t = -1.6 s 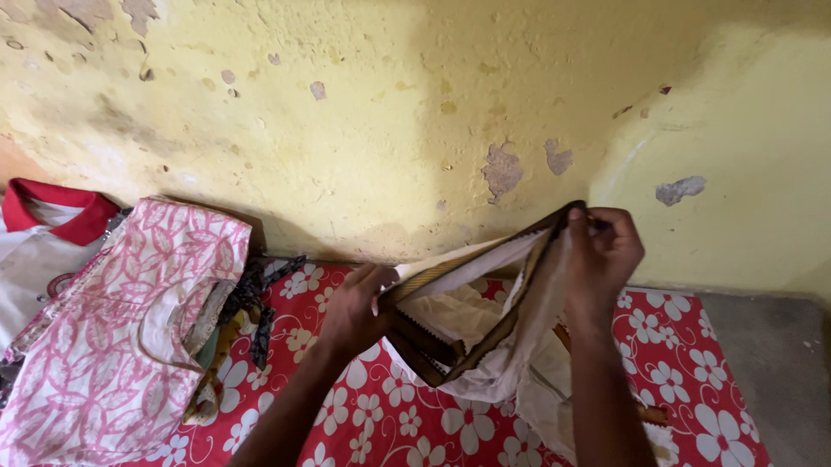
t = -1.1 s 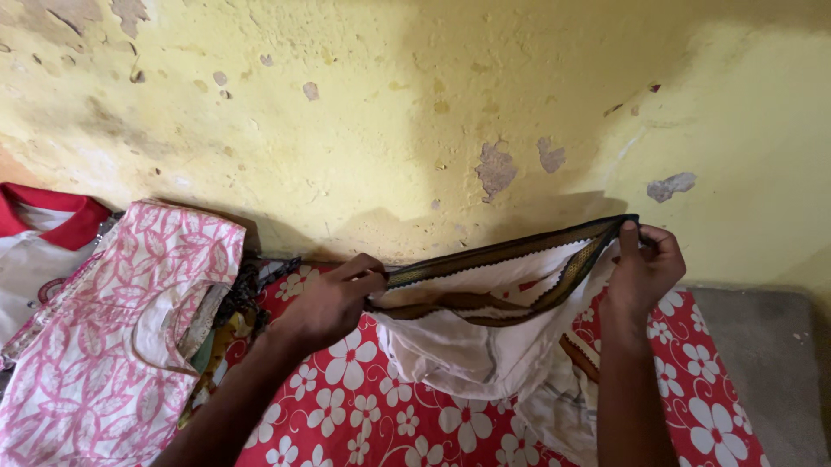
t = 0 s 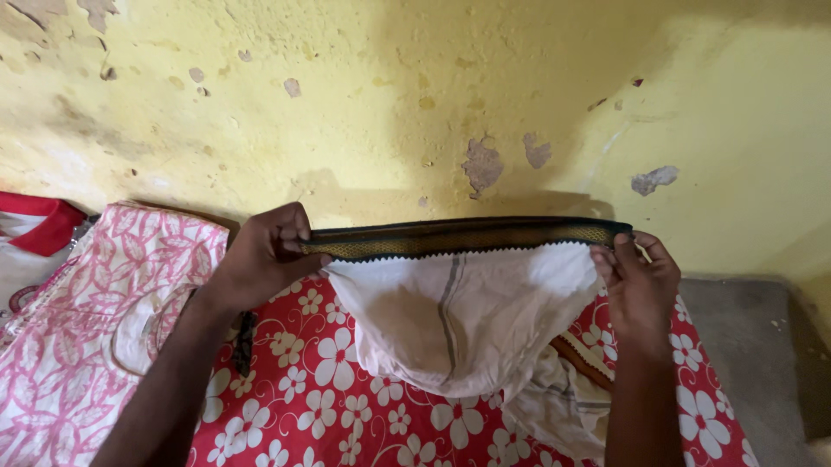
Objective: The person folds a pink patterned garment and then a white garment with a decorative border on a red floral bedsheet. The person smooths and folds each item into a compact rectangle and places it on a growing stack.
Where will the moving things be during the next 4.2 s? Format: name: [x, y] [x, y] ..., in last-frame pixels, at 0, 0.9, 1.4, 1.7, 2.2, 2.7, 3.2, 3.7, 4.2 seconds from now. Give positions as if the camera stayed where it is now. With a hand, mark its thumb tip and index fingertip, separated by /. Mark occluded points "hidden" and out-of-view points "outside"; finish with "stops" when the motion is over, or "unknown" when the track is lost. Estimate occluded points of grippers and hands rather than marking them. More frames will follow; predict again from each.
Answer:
white cloth with decorative border: [474, 318] [457, 287] [473, 263] [467, 270] [458, 349] [461, 325] [456, 281] [447, 295] [440, 376]
left hand: [327, 259]/[307, 249] [298, 175]/[320, 174] [373, 302]/[390, 263] [382, 310]/[387, 229] [351, 289]/[358, 289] [312, 212]/[332, 220] [409, 273]/[410, 258] [383, 323]/[390, 303] [368, 261]/[351, 239]
right hand: [620, 236]/[625, 235] [637, 220]/[621, 198] [526, 272]/[536, 251] [508, 302]/[512, 279] [517, 326]/[513, 304] [585, 251]/[589, 244] [515, 291]/[516, 275] [576, 303]/[593, 269] [595, 256]/[610, 247]

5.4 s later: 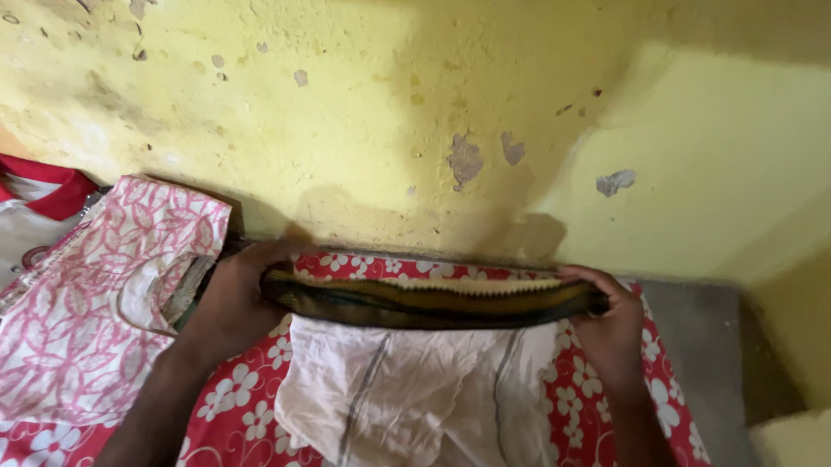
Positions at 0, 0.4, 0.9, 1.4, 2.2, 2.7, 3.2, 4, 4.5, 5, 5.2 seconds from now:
white cloth with decorative border: [426, 374] [421, 388] [448, 311] [446, 352] [447, 409] [458, 464] [431, 440] [418, 359] [409, 362] stops
left hand: [288, 298]/[306, 251] [296, 313]/[321, 269] [386, 329]/[422, 300] [421, 338]/[439, 302] [388, 361]/[405, 336] [360, 398]/[376, 381] [194, 387]/[202, 374] [349, 272]/[324, 250] [325, 325]/[301, 312] [336, 301]/[329, 308] [342, 275]/[335, 268]
right hand: [569, 303]/[565, 273] [532, 313]/[510, 305] [497, 292]/[467, 265] [449, 293]/[421, 288] [484, 394]/[452, 350] [564, 442]/[531, 398] [664, 429]/[651, 393] [499, 294]/[507, 285] [489, 339]/[517, 318] [494, 321]/[500, 320] [492, 300]/[497, 295]

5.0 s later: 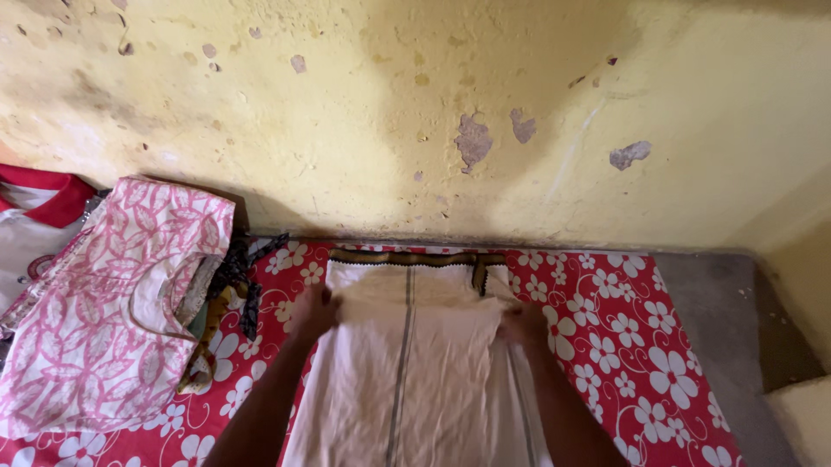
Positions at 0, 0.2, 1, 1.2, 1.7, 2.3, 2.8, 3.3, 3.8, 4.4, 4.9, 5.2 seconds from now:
white cloth with decorative border: [415, 363] [422, 362] [430, 374] [419, 376] [426, 382] [427, 377] [429, 349] [428, 345] [435, 350] [446, 359] [433, 350] [431, 342]
left hand: [341, 298]/[335, 305] [346, 271]/[339, 265] [346, 432]/[321, 414] [344, 423]/[334, 416] [365, 450]/[349, 440] [379, 455]/[370, 446] [365, 391]/[413, 412] [370, 406]/[351, 396] [368, 388]/[355, 383] [383, 357]/[392, 354] [358, 332]/[352, 317] [392, 308]/[385, 280]
right hand: [504, 314]/[511, 313] [502, 293]/[507, 287] [508, 418]/[541, 413] [490, 428]/[505, 425] [507, 440]/[512, 435] [493, 459]/[491, 436] [518, 387]/[472, 391] [494, 429]/[491, 416] [506, 438]/[507, 428] [510, 369]/[527, 343] [506, 360]/[524, 327] [467, 340]/[470, 308]

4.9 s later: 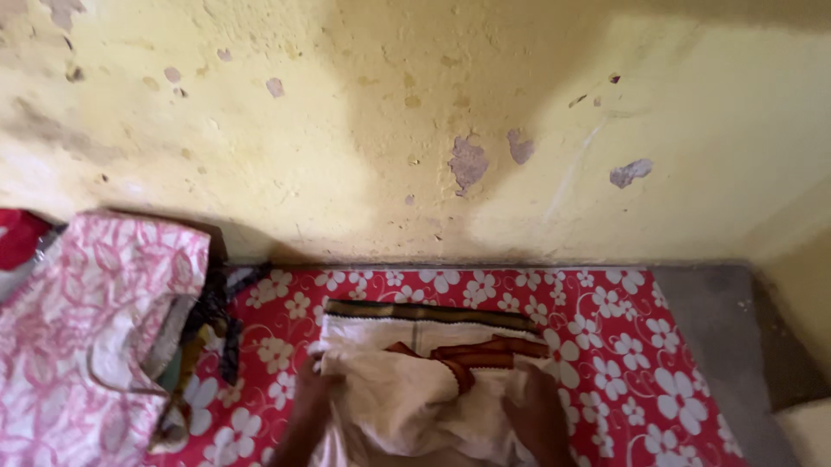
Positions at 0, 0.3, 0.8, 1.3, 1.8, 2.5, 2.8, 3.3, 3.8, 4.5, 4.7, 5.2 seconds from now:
left hand: [343, 372]/[337, 354] [380, 347]/[372, 316] [404, 382]/[392, 366] [345, 359]/[347, 336] [376, 349]/[375, 322] [366, 321]/[370, 330] [367, 325]/[350, 316] [363, 336]/[356, 320] [329, 374]/[306, 358] [304, 406]/[310, 407] [318, 428]/[315, 430] [308, 426]/[303, 417]
right hand: [504, 397]/[522, 360] [462, 378]/[464, 342] [489, 374]/[493, 353] [536, 362]/[538, 345] [530, 357]/[531, 338] [545, 354]/[547, 345] [529, 342]/[527, 342] [511, 360]/[528, 344] [516, 411]/[536, 392] [532, 429]/[558, 404] [532, 433]/[555, 410] [527, 455]/[537, 433]

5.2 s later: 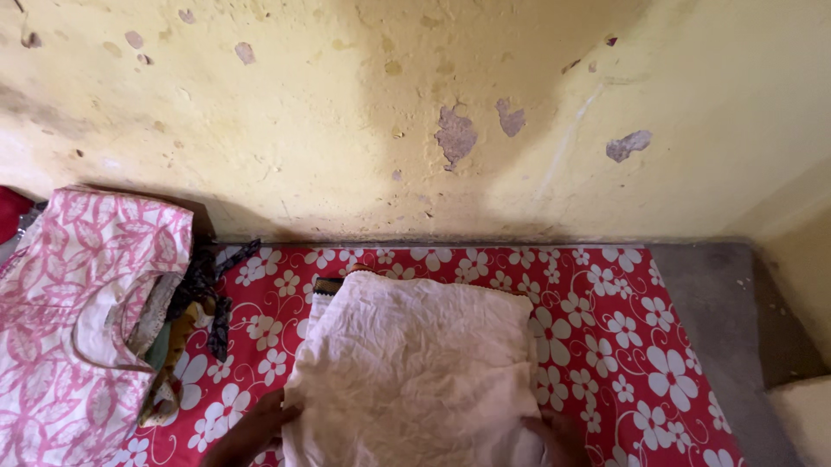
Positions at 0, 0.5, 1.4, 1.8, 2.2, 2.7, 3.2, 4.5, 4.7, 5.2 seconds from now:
white cloth with decorative border: [415, 374] [417, 371] [412, 351] [419, 342] [413, 339] [414, 344] [414, 344] [429, 346] [421, 336] [414, 328]
left hand: [297, 404]/[294, 395] [329, 317]/[318, 310] [320, 287]/[286, 276] [328, 278]/[311, 269] [403, 362]/[387, 317] [358, 372]/[337, 331] [377, 405]/[354, 356] [312, 335]/[322, 340] [308, 301]/[315, 310] [305, 285]/[296, 272]
right hand: [517, 430]/[527, 409] [508, 344]/[523, 330] [499, 313]/[523, 298] [500, 285]/[516, 279] [425, 365]/[432, 327] [490, 356]/[515, 323] [461, 396]/[480, 350] [541, 342]/[543, 336] [516, 294]/[525, 284] [513, 279]/[522, 269]

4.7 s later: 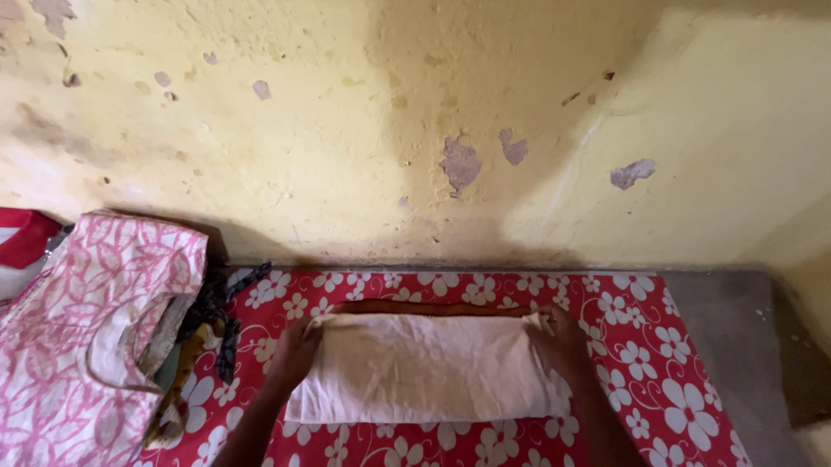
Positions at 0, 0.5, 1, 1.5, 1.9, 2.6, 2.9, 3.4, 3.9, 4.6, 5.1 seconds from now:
left hand: [317, 326]/[323, 335] [314, 310]/[306, 296] [408, 349]/[395, 310] [375, 342]/[347, 309] [334, 307]/[333, 304] [290, 307]/[291, 320] [299, 324]/[298, 327] [310, 352]/[307, 351] [340, 339]/[336, 314] [376, 337]/[356, 301] [357, 419]/[363, 368]
right hand: [526, 323]/[535, 313] [523, 308]/[533, 297] [412, 361]/[420, 326] [476, 350]/[488, 318] [512, 333]/[519, 321] [520, 314]/[529, 312] [553, 316]/[550, 321] [539, 351]/[547, 354] [480, 334]/[495, 312] [489, 339]/[514, 308] [497, 416]/[500, 377]

